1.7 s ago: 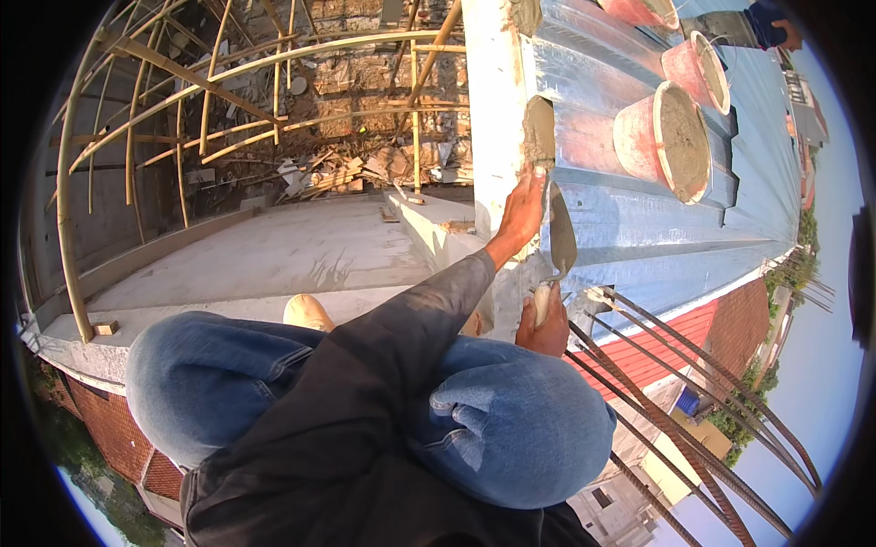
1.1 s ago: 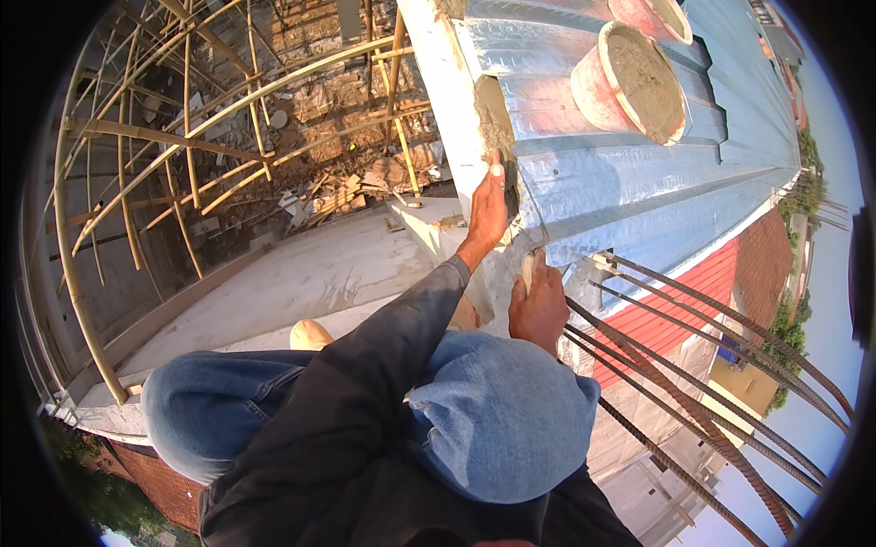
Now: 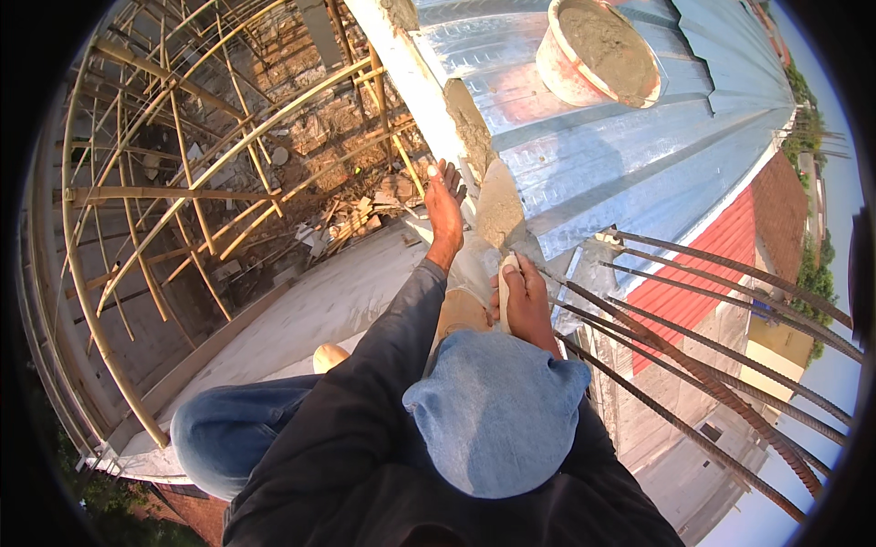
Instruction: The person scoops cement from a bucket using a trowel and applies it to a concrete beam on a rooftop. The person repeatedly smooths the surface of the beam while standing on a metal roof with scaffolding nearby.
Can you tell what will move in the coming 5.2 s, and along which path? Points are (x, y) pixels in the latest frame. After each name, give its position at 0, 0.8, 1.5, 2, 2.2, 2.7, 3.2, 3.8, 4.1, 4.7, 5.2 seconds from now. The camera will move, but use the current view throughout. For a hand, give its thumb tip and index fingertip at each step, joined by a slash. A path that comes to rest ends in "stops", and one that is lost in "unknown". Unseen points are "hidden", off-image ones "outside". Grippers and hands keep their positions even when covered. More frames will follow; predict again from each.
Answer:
pointed trowel with pale handle: (501, 219) (495, 223) (509, 226) (496, 230) (498, 246) (493, 233) (481, 236) (481, 222) (496, 220) (503, 204) (512, 32)
left hand: (432, 168)/(444, 162) (417, 178)/(423, 177) (444, 168)/(448, 169) (454, 157)/(456, 159) (450, 160)/(448, 162) (494, 123)/(482, 130) (491, 128)/(486, 140) (483, 129)/(475, 137) (494, 132)/(487, 137) stops
right hand: (509, 266)/(506, 253) (501, 267)/(502, 259) (543, 272)/(511, 267) (508, 281)/(508, 274) (513, 297)/(507, 293) (520, 273)/(499, 278) (506, 276)/(489, 279) (509, 266)/(492, 272) (522, 257)/(505, 266) (518, 262)/(517, 257) (486, 116)/(502, 110)

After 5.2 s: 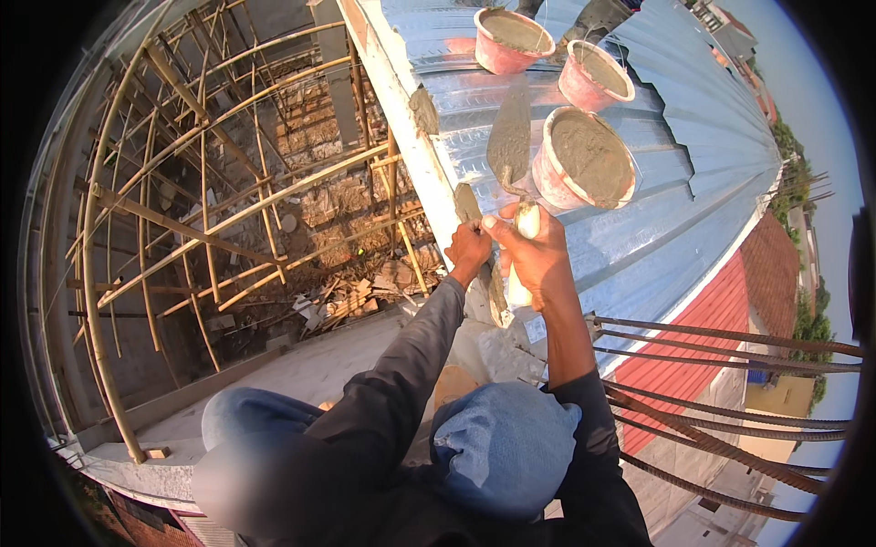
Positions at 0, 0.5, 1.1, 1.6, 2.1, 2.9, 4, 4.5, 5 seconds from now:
pointed trowel with pale handle: (512, 153) (541, 163) (698, 318) (720, 325) (717, 316) (701, 307) hidden hidden (668, 127)
left hand: (490, 229)/(488, 233) (491, 233)/(491, 235) (485, 237)/(482, 238) (488, 239)/(477, 239) (331, 415)/(305, 395) outside (539, 35)/(510, 39) (544, 27)/(529, 46) (493, 12)/(488, 29)
right hand: (488, 222)/(500, 216) (582, 214)/(591, 206) (728, 363)/(753, 369) (755, 368)/(762, 372) (740, 371)/(742, 345) (718, 363)/(722, 347) (682, 376)/(689, 362) (666, 383)/(662, 376) (687, 133)/(692, 148)

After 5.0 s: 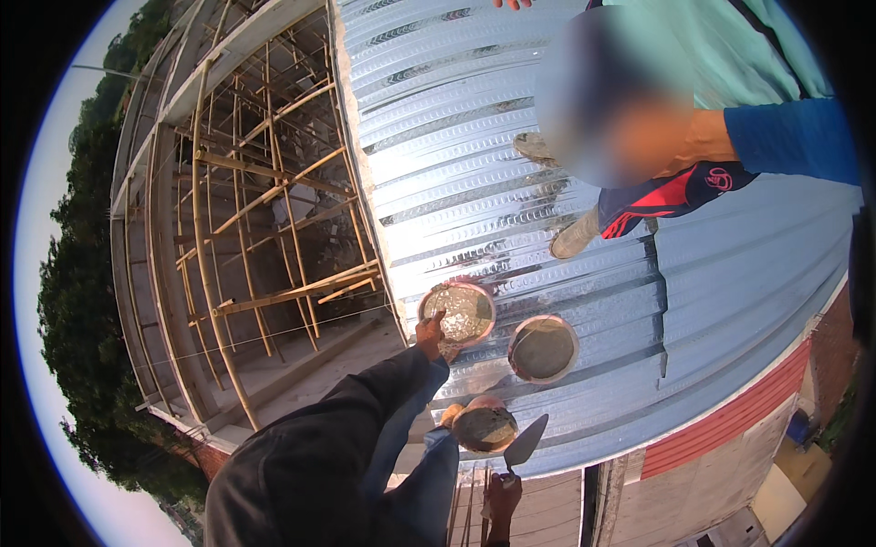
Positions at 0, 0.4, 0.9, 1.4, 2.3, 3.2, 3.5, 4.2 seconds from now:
pointed trowel with pale handle: (523, 446) (548, 431) (554, 302) (462, 71) outside outside outside outside
pink cement bucket: (457, 313) (374, 321) (321, 323) (352, 283) (312, 89) (347, 47) (367, 41) (351, 31)
left hand: (444, 308)/(442, 320) (353, 320)/(358, 331) (283, 331)/(299, 347) (306, 296)/(328, 293) (275, 82)/(287, 85) (311, 43)/(321, 42) (332, 35)/(339, 35) (317, 23)/(335, 23)
right hand: (493, 476)/(500, 477) (527, 456)/(534, 460) (553, 334)/(567, 333) (471, 91)/(481, 96) outside outside outside outside

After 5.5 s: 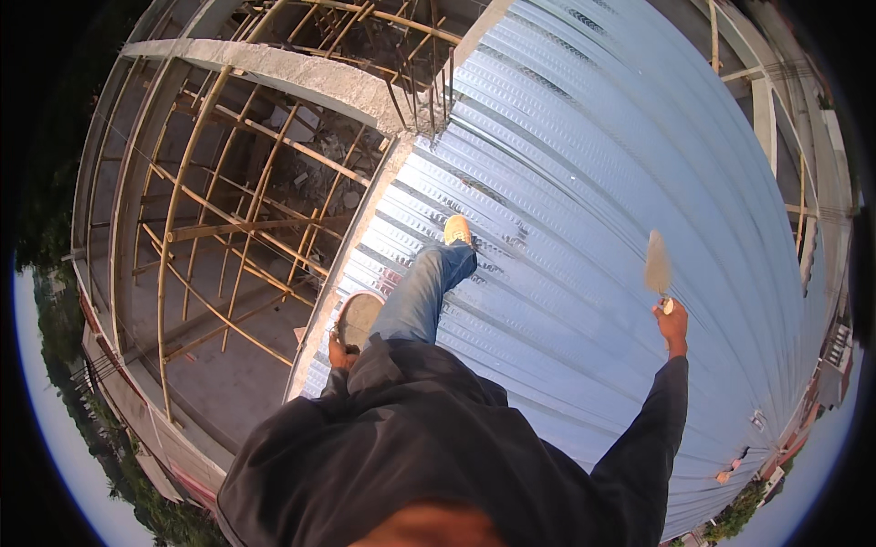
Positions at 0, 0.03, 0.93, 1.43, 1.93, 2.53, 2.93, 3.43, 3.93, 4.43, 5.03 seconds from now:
pointed trowel with pale handle: (658, 272) (665, 256) (620, 148) (622, 180) (624, 143) (458, 39) (445, 48) (436, 67) (439, 77) stops
pink cement bucket: (360, 321) (361, 314) (393, 232) (394, 231) (408, 199) (434, 185) stops
left hand: (330, 332)/(339, 340) (331, 324)/(340, 332) (363, 234)/(373, 244) (380, 223)/(392, 232) (406, 189)/(418, 197) (441, 182)/(448, 193) (449, 186)/(452, 199) (419, 118)/(437, 119) (433, 128)/(441, 125) (441, 131)/(447, 128) (443, 126)/(451, 123)
right hand: (650, 307)/(655, 303) (661, 291)/(667, 287) (628, 184)/(633, 180) (635, 218)/(639, 217) (638, 179)/(643, 179) (473, 51)/(478, 55) (454, 60)/(460, 68) (451, 80)/(451, 81) (456, 90)/(458, 91) (458, 87)/(462, 88) (461, 86)/(464, 86)

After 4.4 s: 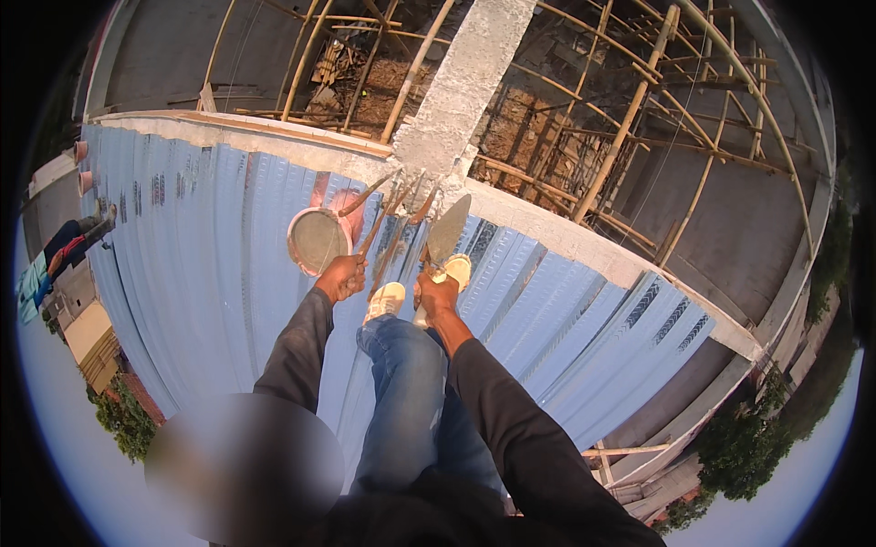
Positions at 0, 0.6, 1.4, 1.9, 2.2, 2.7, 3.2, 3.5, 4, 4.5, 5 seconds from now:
pointed trowel with pale handle: (443, 239) (457, 241) (464, 205) (413, 64) (381, 74) (303, 222) (332, 230) (308, 228) (336, 229) (318, 231) (332, 145)
left hand: (362, 253)/(364, 262) (373, 251)/(376, 262) (384, 248)/(389, 253) (395, 253)/(396, 269) (401, 276)/(405, 291) (411, 251)/(417, 254) (417, 230)/(419, 228) (405, 237)/(410, 240) (400, 240)/(407, 249) (391, 259)/(397, 270) (386, 269)/(390, 281)
right hand: (420, 274)/(421, 279) (430, 271)/(432, 275) (447, 245)/(456, 249) (441, 95)/(458, 93) (422, 70)/(418, 63) (318, 200)/(314, 195) (341, 212)/(338, 212) (319, 212)/(315, 206) (341, 223)/(348, 215) (334, 216)/(340, 213) (352, 147)/(358, 138)

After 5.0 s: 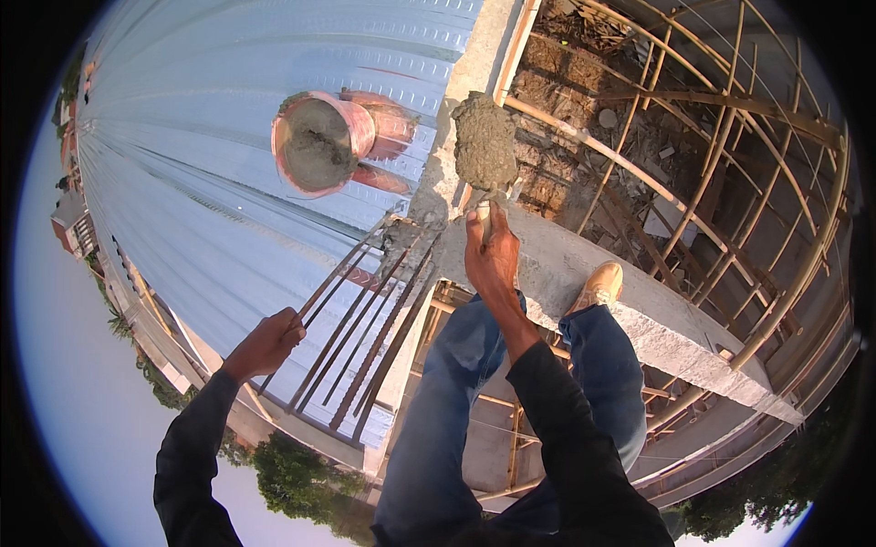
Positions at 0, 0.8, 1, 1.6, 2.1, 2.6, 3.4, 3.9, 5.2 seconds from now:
pointed trowel with pale handle: (485, 161) (506, 106) (481, 103) (470, 126) (445, 82) (451, 65) (379, 94) (388, 130) (508, 27)
pink cement bucket: (322, 142) (322, 142) (322, 142) (322, 142) (322, 142) (322, 142) (352, 145) (364, 141) (368, 142)
left hand: (304, 330)/(293, 333) (293, 332)/(285, 335) (292, 332)/(281, 333) (288, 337)/(271, 317) (397, 536)/(355, 508) (370, 175)/(376, 158) (367, 167)/(370, 172) (390, 160)/(386, 166) (395, 188)/(409, 165)
right hand: (473, 216)/(491, 203) (508, 154)/(502, 145) (472, 136)/(474, 137) (457, 166)/(457, 160) (463, 131)/(467, 112) (470, 106)/(482, 88) (444, 116)/(454, 94) (398, 154)/(406, 129) (474, 51)/(498, 53)

